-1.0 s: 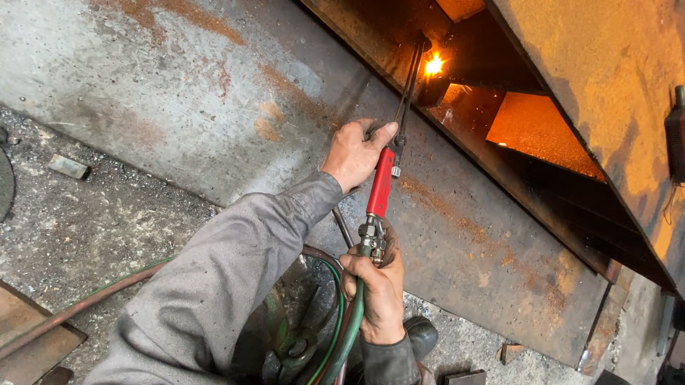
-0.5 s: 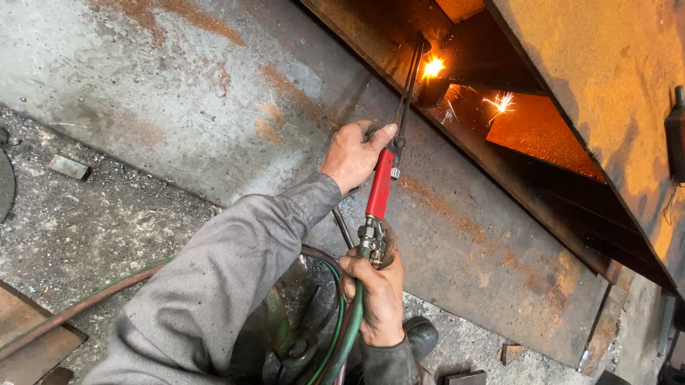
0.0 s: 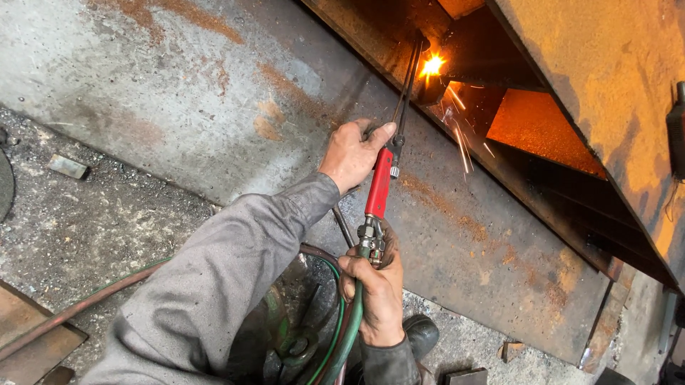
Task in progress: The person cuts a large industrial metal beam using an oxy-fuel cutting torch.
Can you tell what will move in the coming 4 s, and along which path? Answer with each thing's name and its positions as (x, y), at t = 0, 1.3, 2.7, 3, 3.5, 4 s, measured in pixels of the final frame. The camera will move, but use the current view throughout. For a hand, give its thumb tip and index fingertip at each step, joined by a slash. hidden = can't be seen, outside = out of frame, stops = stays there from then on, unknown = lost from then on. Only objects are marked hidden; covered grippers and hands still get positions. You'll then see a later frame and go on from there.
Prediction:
right hand: (346, 261)/(366, 225) (344, 264)/(366, 226) (345, 269)/(362, 242) (345, 270)/(360, 248) (346, 272)/(360, 254) (346, 272)/(362, 244)

